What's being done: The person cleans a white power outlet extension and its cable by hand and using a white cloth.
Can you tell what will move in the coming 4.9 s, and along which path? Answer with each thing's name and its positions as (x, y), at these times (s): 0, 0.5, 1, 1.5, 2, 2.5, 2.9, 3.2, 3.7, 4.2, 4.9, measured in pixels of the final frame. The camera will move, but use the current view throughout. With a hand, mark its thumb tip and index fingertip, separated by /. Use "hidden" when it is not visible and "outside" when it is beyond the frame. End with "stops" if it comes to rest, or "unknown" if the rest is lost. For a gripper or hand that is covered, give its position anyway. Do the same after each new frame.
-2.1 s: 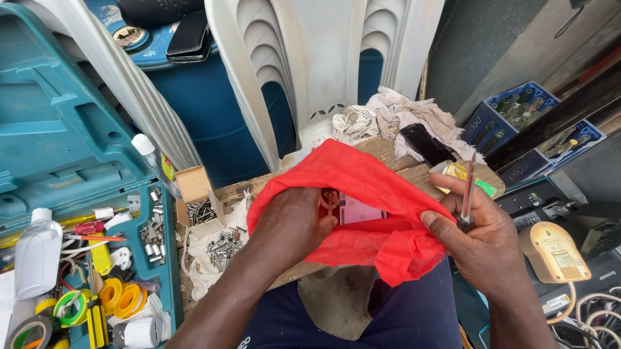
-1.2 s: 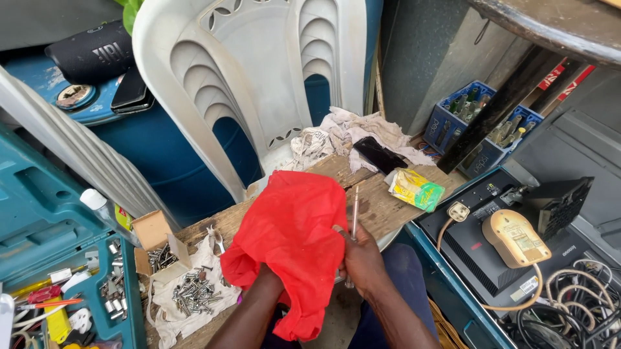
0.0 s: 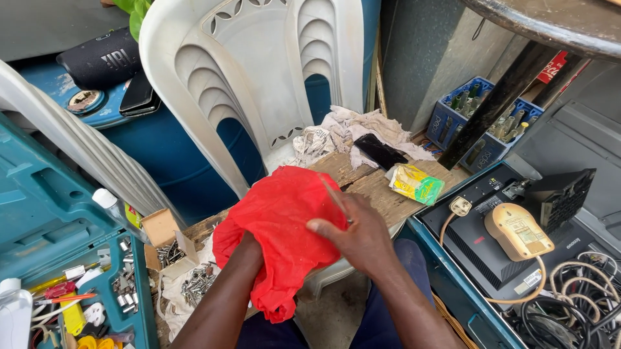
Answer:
red fabric bag: (283, 233) (290, 232) (285, 227) (298, 233) (281, 262) (305, 271) (294, 285) (288, 274) (291, 235) (307, 235) (293, 238)
clear-handled screwdriver: (338, 202) (367, 189) (324, 197) (376, 197) (326, 198) (355, 225) (318, 217) (319, 212) (388, 148) hidden hidden
white power outlet box with cable: hidden hidden hidden (298, 239) (286, 249) (262, 227) (280, 227) (292, 219) (374, 204) (417, 233) (375, 153)
left hand: (293, 250)/(293, 247) (295, 235)/(292, 231) (307, 235)/(303, 230) (288, 249)/(276, 225) (265, 268)/(284, 226) (238, 235)/(245, 205) (262, 236)/(261, 204) (289, 253)/(273, 206) (281, 250)/(279, 218) (290, 240)/(287, 240) (282, 246)/(276, 243)
right hand: (306, 224)/(324, 193) (344, 194)/(348, 196) (313, 209)/(314, 206) (363, 209)/(365, 209) (310, 209)/(311, 212) (336, 240)/(338, 231) (296, 226)/(312, 254) (286, 217)/(296, 218) (362, 186)/(332, 211) (404, 193)/(348, 208) (392, 142)/(350, 134)

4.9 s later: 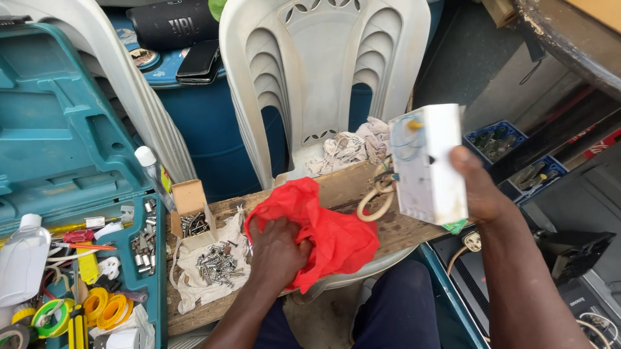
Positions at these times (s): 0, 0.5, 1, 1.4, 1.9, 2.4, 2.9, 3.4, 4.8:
red fabric bag: (315, 233) (298, 237) (310, 238) (304, 229) (321, 249) (290, 233) (308, 244) (310, 252) (300, 245)
clear-handled screwdriver: hidden (345, 177) (386, 185) (388, 205) (389, 230) (326, 224) (357, 221) (364, 238) (324, 250)
white power outlet box with cable: (429, 165) (349, 187) (343, 196) stops
left hand: (304, 238)/(297, 234) (274, 238)/(261, 257) (292, 247)/(284, 253) (292, 221)/(292, 205) (270, 231)/(258, 243) (306, 255)/(318, 255) (288, 270)/(282, 261) (283, 258)/(282, 254) (285, 257)/(287, 231)
right hand: (456, 157)/(401, 143) (334, 207)/(349, 159) (361, 190)/(379, 220) (335, 213)/(337, 198) (368, 254)/(374, 234) (319, 234)/(314, 239) (348, 235)/(348, 233) (347, 248)/(360, 254) (323, 273)/(338, 227)

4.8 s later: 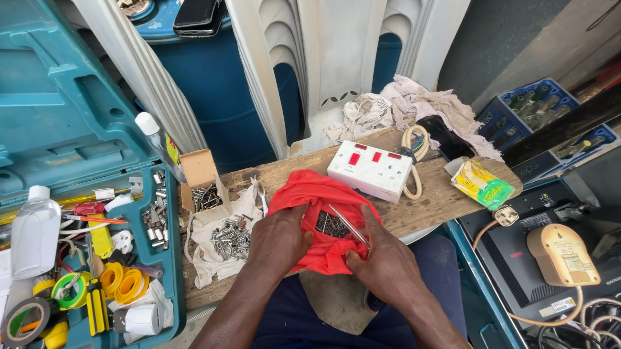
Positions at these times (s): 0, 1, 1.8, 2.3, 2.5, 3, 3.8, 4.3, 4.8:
red fabric bag: (323, 221) (320, 218) (323, 216) (322, 219) (320, 218) (328, 221) (185, 244) (46, 300) (20, 316)
clear-handled screwdriver: (350, 228) (343, 218) (376, 199) (369, 205) (371, 207) (384, 206) (256, 184) (111, 232) (70, 285)
left hand: (307, 232)/(309, 205) (319, 227)/(327, 208) (301, 207)/(313, 201) (300, 205)/(292, 201) (298, 198)/(297, 202) (289, 203)/(295, 214) (114, 231)/(136, 243) outside (82, 309)/(72, 295)
right hand: (349, 252)/(366, 202) (351, 236)/(347, 210) (357, 217)/(378, 208) (359, 224)/(369, 209) (365, 219)/(363, 213) (366, 217)/(363, 202) (237, 215)/(235, 210) (106, 263)/(106, 252) (71, 296)/(61, 298)

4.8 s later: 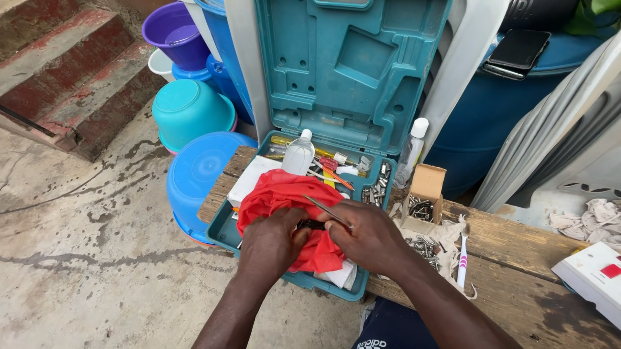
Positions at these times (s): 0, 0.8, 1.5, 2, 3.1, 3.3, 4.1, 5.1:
red fabric bag: (291, 213) (303, 223) (304, 220) (335, 181) (352, 137) (348, 143) stops
clear-handled screwdriver: (330, 214) (383, 229) (347, 226) (392, 155) (500, 230) (573, 270) (598, 328) outside
left hand: (308, 232)/(307, 218) (306, 251)/(298, 204) (295, 209)/(269, 210) (314, 173)/(299, 175) (374, 134)/(364, 126) (381, 191)/(398, 196) (377, 214)/(383, 201) (533, 307)/(524, 267)
right hand: (329, 223)/(319, 219) (373, 237)/(358, 217) (330, 235)/(362, 211) (378, 183)/(374, 180) (474, 228)/(479, 209) (541, 263)/(541, 250) (564, 322)/(562, 301) outside

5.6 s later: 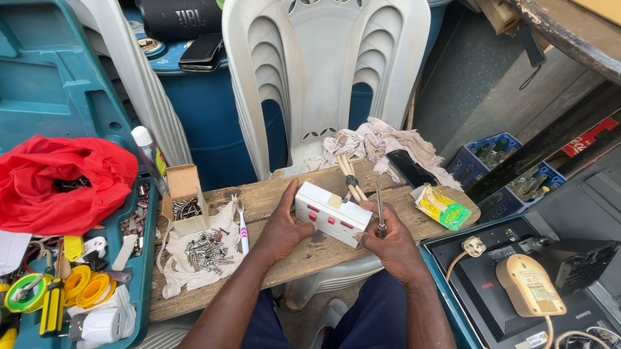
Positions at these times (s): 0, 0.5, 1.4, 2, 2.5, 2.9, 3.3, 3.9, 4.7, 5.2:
clear-handled screwdriver: (380, 210) (393, 180) (394, 222) (392, 220) (408, 217) (410, 217) (413, 215) (423, 199) (382, 223) (382, 223)
white power outlet box with cable: (333, 214) (334, 220) (332, 224) (336, 220) (338, 223) (342, 223) (339, 223) (340, 224) (338, 224) (336, 220)
left hand: (316, 230)/(297, 180) (328, 226)/(308, 210) (316, 215)/(295, 193) (337, 251)/(298, 189) (338, 253)/(307, 197) (337, 254)/(315, 199) (333, 253)/(318, 201) (336, 252)/(316, 203) (334, 252)/(313, 202) (324, 235)/(301, 199)
right hand: (358, 234)/(364, 203) (386, 206)/(379, 180) (401, 237)/(396, 203) (405, 222)/(422, 198) (417, 213)/(426, 203) (422, 205)/(434, 204) (421, 207)/(437, 203) (426, 205)/(432, 199) (372, 244)/(378, 211) (394, 204)/(392, 199)

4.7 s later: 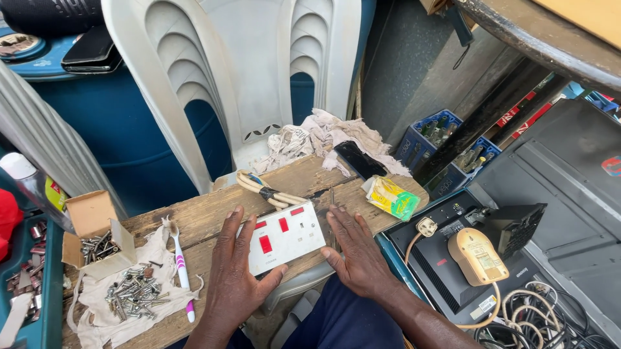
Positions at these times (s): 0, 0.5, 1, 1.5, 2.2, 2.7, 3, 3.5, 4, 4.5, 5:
white cloth: (288, 143) (288, 143) (288, 143) (282, 143) (282, 137) (310, 124) (312, 137) (309, 141) (289, 140) (316, 143) (299, 128)
left hand: (285, 268)/(253, 217) (270, 254)/(239, 216) (265, 253)/(237, 220) (263, 249)/(240, 218) (263, 245)/(241, 217) (262, 247)/(240, 218) (259, 195)/(260, 174) (277, 124)/(278, 126) (269, 97)/(272, 99) (315, 158)/(308, 144) (263, 106)/(265, 102)
right hand: (324, 251)/(328, 214) (343, 206)/(340, 200) (288, 143)/(289, 121) (307, 124)/(304, 131) (275, 114)/(283, 110) (323, 80)/(317, 75) (324, 116)/(315, 102) (331, 109)/(328, 104) (291, 148)/(302, 123) (331, 108)/(330, 114) (346, 101)/(347, 104)

